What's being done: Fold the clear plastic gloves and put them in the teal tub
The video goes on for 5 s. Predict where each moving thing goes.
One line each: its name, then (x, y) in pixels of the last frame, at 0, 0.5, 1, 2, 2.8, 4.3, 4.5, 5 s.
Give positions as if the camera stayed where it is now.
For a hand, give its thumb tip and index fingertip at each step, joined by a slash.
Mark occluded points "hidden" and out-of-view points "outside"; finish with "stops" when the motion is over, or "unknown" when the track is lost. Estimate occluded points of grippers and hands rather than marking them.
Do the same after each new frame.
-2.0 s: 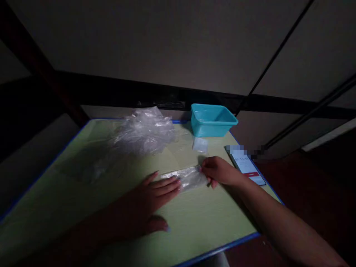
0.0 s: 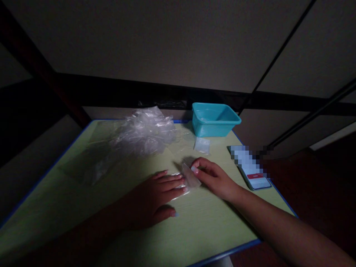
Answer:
clear plastic glove: (188, 180) (188, 177) (185, 182) (179, 187) (178, 185) (177, 179) (175, 183) (179, 183)
left hand: (175, 213)/(188, 190) (177, 216)/(188, 193) (177, 215)/(187, 194) (168, 184)/(178, 176) (172, 185)/(176, 186) (172, 226)/(186, 193) (171, 231)/(186, 194) (174, 234)/(185, 189)
right hand: (191, 170)/(193, 174) (186, 184)/(184, 164) (190, 187)/(184, 162) (188, 187)/(179, 162) (191, 221)/(176, 196) (186, 219)/(172, 191) (183, 212)/(172, 182) (186, 195)/(179, 171)

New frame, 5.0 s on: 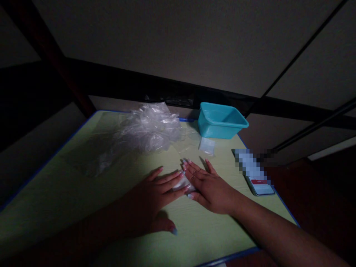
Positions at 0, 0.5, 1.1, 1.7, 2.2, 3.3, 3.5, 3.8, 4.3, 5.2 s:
clear plastic glove: (184, 182) (186, 183) (177, 181) (181, 181) (182, 182) (185, 181) (185, 181) (184, 180) (187, 180) (183, 197)
left hand: (176, 234)/(189, 189) (174, 229)/(185, 195) (164, 223)/(181, 196) (169, 208)/(185, 191) (166, 206)/(185, 191) (171, 215)/(186, 196) (172, 214)/(186, 194) (170, 213)/(186, 194) (173, 212)/(188, 194) (180, 186)/(176, 190)
right hand: (189, 195)/(183, 170) (188, 195)/(184, 164) (191, 228)/(178, 183) (194, 203)/(184, 172) (208, 163)/(196, 157) (208, 171)/(207, 164) (208, 173)/(206, 166) (204, 176)/(201, 169) (195, 181)/(197, 187) (196, 197)/(197, 205)

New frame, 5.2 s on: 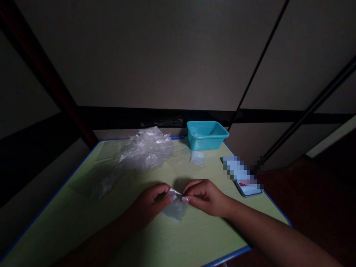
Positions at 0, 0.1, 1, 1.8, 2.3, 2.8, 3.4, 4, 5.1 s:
clear plastic glove: (176, 205) (177, 204) (182, 180) (204, 151) (215, 136) (209, 139) (208, 139) (208, 139) (206, 140)
right hand: (184, 201)/(188, 210) (184, 200)/(189, 207) (190, 173)/(193, 181) unknown

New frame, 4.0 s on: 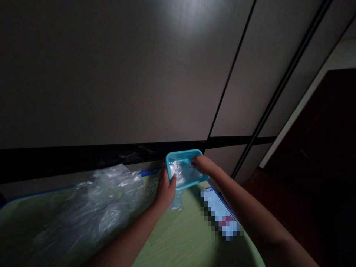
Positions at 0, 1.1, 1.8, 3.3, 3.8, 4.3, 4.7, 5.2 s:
right hand: (191, 168)/(191, 164) (186, 177)/(187, 172) (184, 166)/(184, 164) (180, 168)/(177, 165) (177, 158)/(181, 163) (178, 167)/(176, 160) (180, 168)/(174, 161) (176, 170)/(175, 165)

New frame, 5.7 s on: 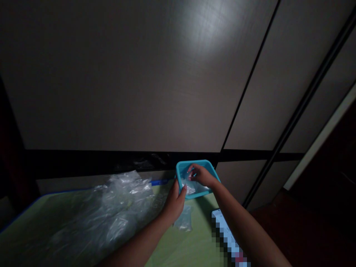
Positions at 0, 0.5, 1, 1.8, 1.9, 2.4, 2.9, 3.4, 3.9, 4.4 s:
right hand: (188, 180)/(187, 173) (185, 178)/(184, 176) (185, 177)/(183, 174) (185, 179)/(185, 177) (185, 179)/(184, 177) (188, 184)/(186, 183) (186, 182)/(185, 181) (188, 180)/(185, 177) (186, 179)/(185, 180) (185, 180)/(185, 175)

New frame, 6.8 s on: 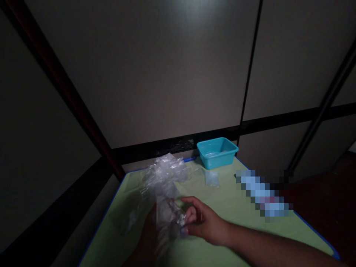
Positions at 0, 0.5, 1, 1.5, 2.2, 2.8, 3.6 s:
clear plastic glove: (169, 222) (187, 215) (189, 230) (188, 213) (198, 220) (196, 220) (214, 240)
left hand: (171, 204)/(171, 209) (177, 207)/(174, 199) (181, 214)/(182, 219) unknown
right hand: (184, 238)/(182, 202) (193, 206)/(189, 201) (190, 229)/(188, 229) (199, 190)/(198, 192) (197, 216)/(195, 215) (199, 214)/(194, 208) (208, 226)/(208, 223)

